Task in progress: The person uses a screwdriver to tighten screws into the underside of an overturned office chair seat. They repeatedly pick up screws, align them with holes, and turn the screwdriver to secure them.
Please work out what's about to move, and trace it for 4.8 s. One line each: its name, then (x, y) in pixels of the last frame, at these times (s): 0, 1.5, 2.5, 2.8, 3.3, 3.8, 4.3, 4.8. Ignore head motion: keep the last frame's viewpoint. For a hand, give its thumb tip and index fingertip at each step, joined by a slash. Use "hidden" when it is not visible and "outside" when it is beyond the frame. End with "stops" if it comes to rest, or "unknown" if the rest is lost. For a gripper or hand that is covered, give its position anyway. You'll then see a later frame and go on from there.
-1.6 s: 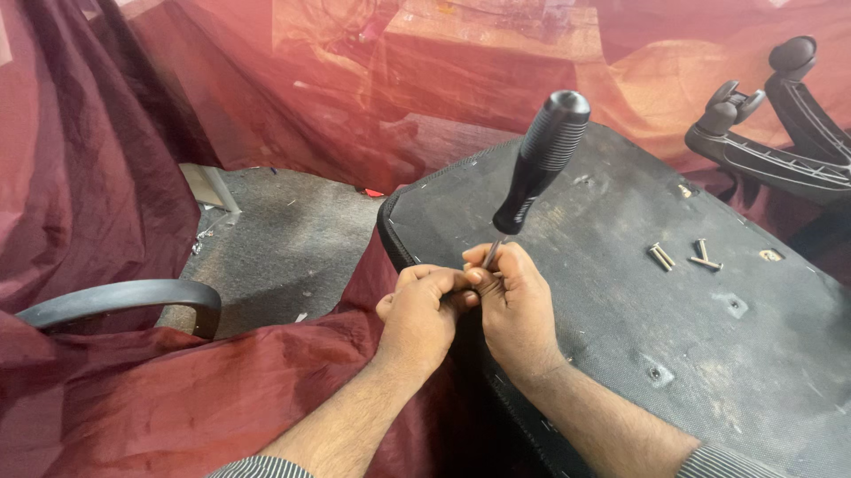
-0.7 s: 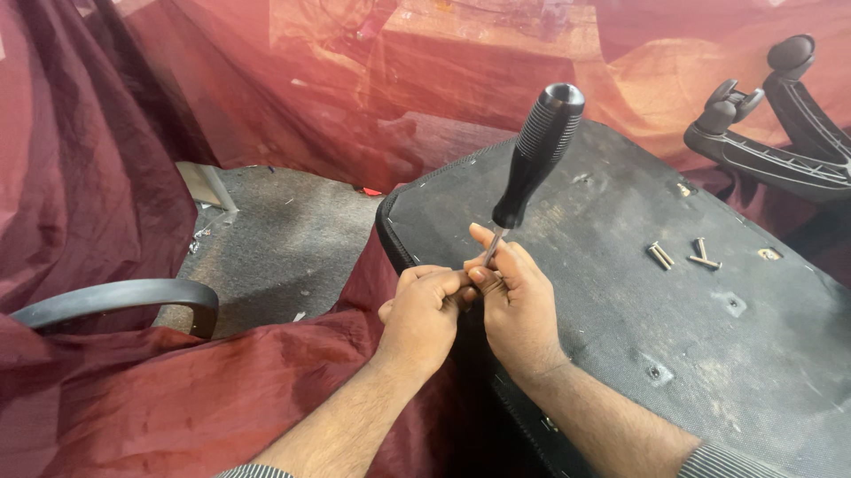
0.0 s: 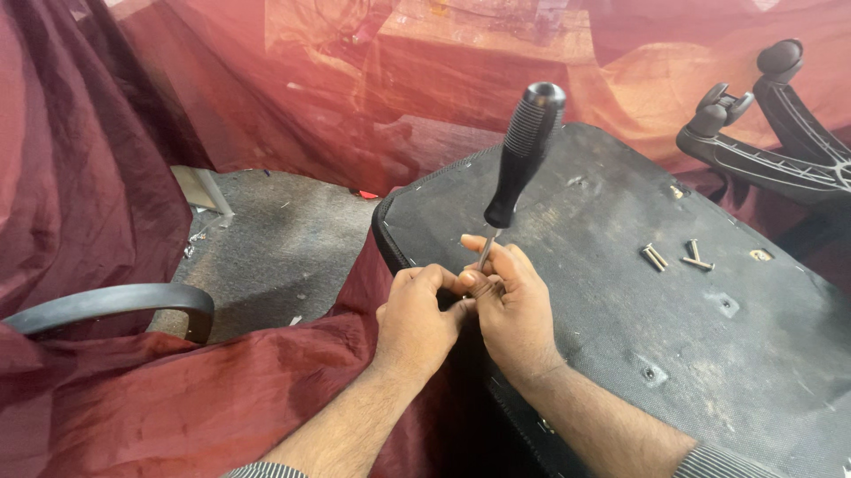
black-handled screwdriver: (516, 174) (486, 185) (514, 202) (518, 217) (454, 212) (483, 210) (527, 219) (520, 198)
right hand: (468, 273)/(465, 246) (467, 272)/(462, 263) (467, 270)/(465, 277) (472, 276)/(463, 255) (464, 277)/(455, 269) (469, 277)/(465, 271) (477, 280)/(469, 269) (478, 274)/(475, 272)

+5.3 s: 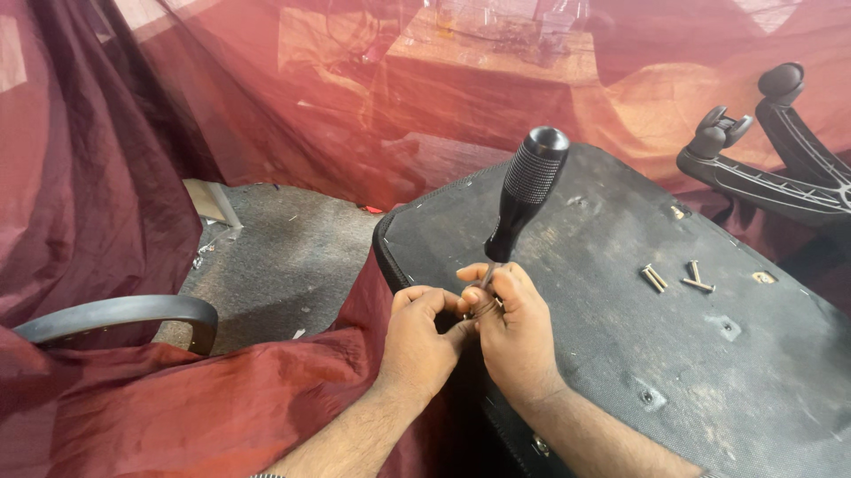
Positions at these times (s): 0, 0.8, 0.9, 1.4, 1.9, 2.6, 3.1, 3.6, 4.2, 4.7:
black-handled screwdriver: (516, 212) (517, 207) (521, 208) (521, 210) (529, 211) (506, 217) (531, 233) (492, 210) (498, 215) (512, 200)
left hand: (478, 325)/(465, 315) (474, 324)/(469, 312) (474, 325)/(466, 313) (478, 333)/(471, 309) (473, 323)/(469, 310) (457, 325)/(454, 308) (448, 326)/(457, 314) (443, 322)/(451, 312) (467, 320)/(463, 306) (477, 322)/(471, 301)
right hand: (472, 287)/(466, 283) (463, 292)/(456, 266) (466, 295)/(462, 266) (467, 291)/(461, 271) (464, 296)/(462, 274) (455, 298)/(455, 271) (473, 293)/(465, 270) (459, 292)/(451, 273) (472, 296)/(465, 274) (474, 290)/(471, 277)

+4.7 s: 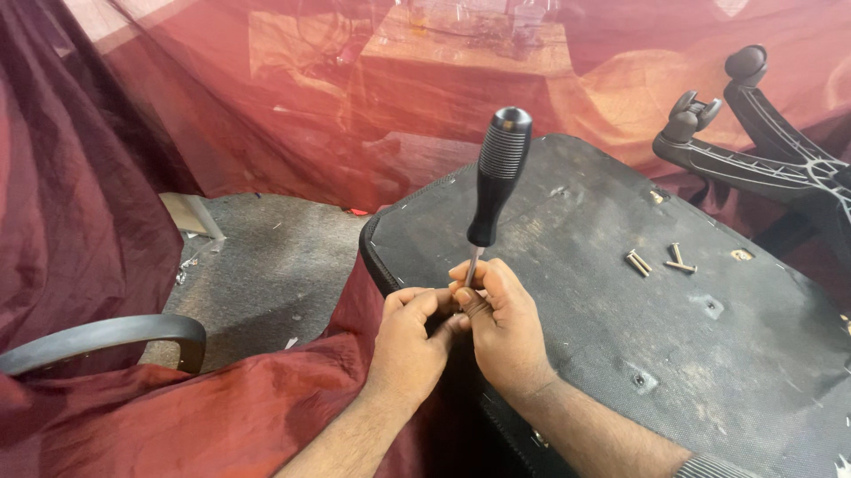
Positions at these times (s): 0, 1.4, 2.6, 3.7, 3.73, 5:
black-handled screwdriver: (492, 199) (519, 225) (521, 236) (517, 203) (518, 203) (536, 216)

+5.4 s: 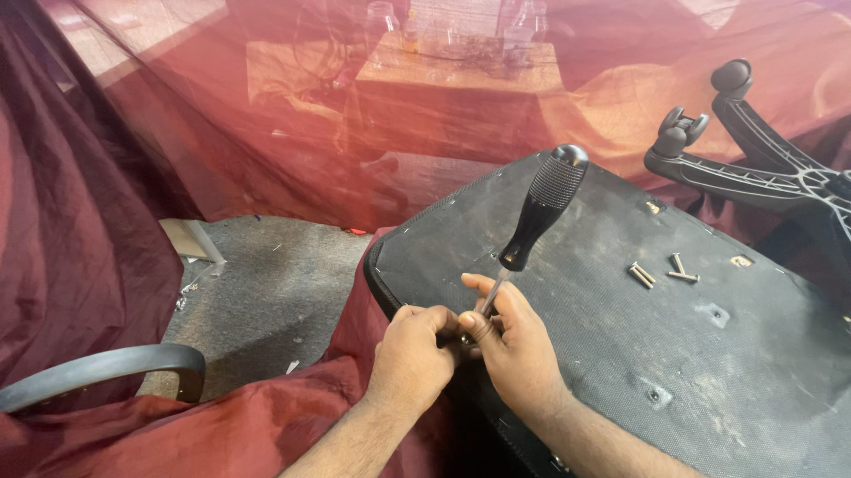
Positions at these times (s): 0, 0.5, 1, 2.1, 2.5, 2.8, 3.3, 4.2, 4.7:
black-handled screwdriver: (532, 227) (503, 241) (508, 227) (521, 238) (522, 238) (512, 230) (510, 236) (520, 232) (514, 230)
right hand: (464, 317)/(465, 284) (466, 318)/(467, 316) (456, 316)/(467, 310) (456, 319)/(452, 289) (457, 315)/(457, 276) (456, 317)/(462, 268) (464, 314)/(468, 313) (450, 313)/(458, 270) (455, 313)/(462, 262)

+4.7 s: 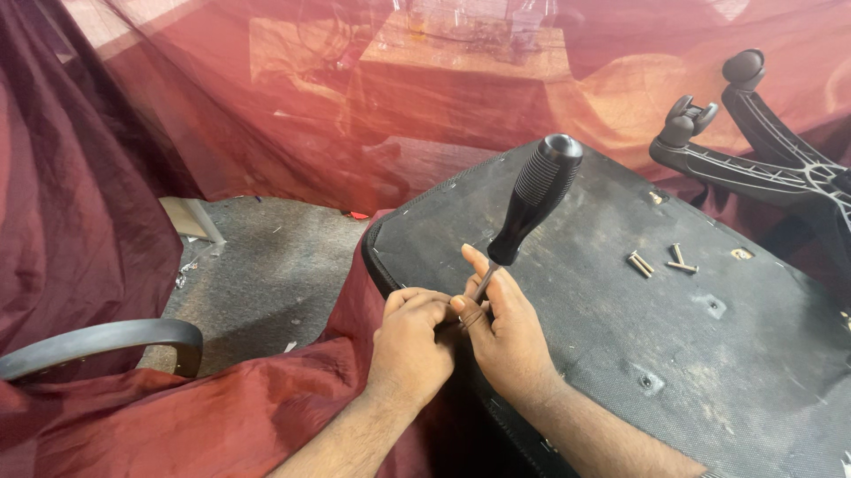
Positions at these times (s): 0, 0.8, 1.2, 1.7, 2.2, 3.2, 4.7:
black-handled screwdriver: (521, 220) (515, 211) (515, 204) (505, 202) (501, 209) (530, 220) (493, 213)
right hand: (457, 302)/(466, 251) (460, 303)/(468, 252) (462, 302)/(462, 263) (460, 303)/(456, 275) (457, 305)/(452, 277) (463, 300)/(459, 288) (471, 308)/(464, 262)

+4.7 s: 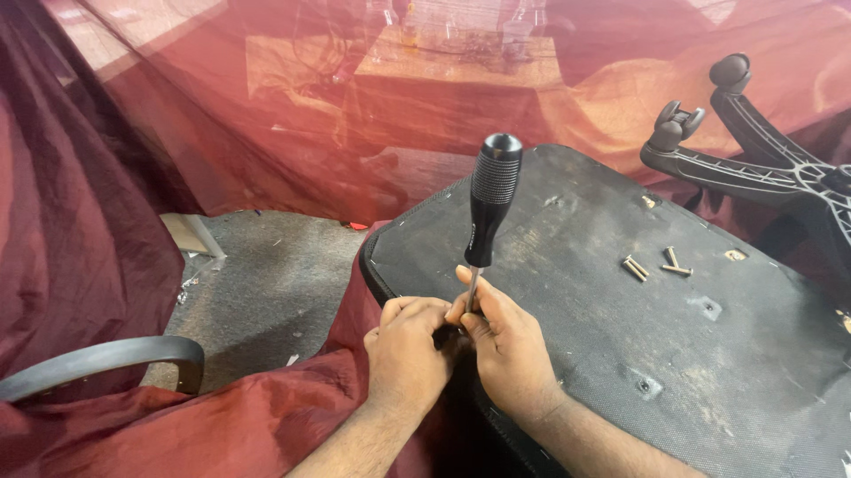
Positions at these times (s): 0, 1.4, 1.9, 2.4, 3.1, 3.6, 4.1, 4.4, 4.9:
black-handled screwdriver: (485, 223) (788, 258) (771, 273) (698, 248) (636, 260) (613, 247) (587, 256) (565, 258) (551, 263)
black office chair seat: (632, 327) (632, 327) (632, 327) (610, 353) (576, 346) (583, 324) (629, 343) (602, 329) (602, 329)
silver metal screw: (461, 332) (593, 319) (602, 301) stops
left hand: (461, 335)/(454, 317) (572, 310)/(562, 287) (570, 319)/(566, 260) (508, 426)/(514, 388) (435, 346)/(408, 341) (423, 314)/(365, 294) (487, 389)/(482, 374) (486, 384)/(482, 376) (489, 387)/(488, 374)
right hand: (466, 317)/(458, 272) (642, 327)/(647, 311) (622, 345)/(627, 328) (582, 335)/(586, 318) (547, 358)/(543, 345) (535, 360)/(530, 346) (514, 359)/(514, 344) (502, 359)/(504, 349) (493, 360)/(500, 350)

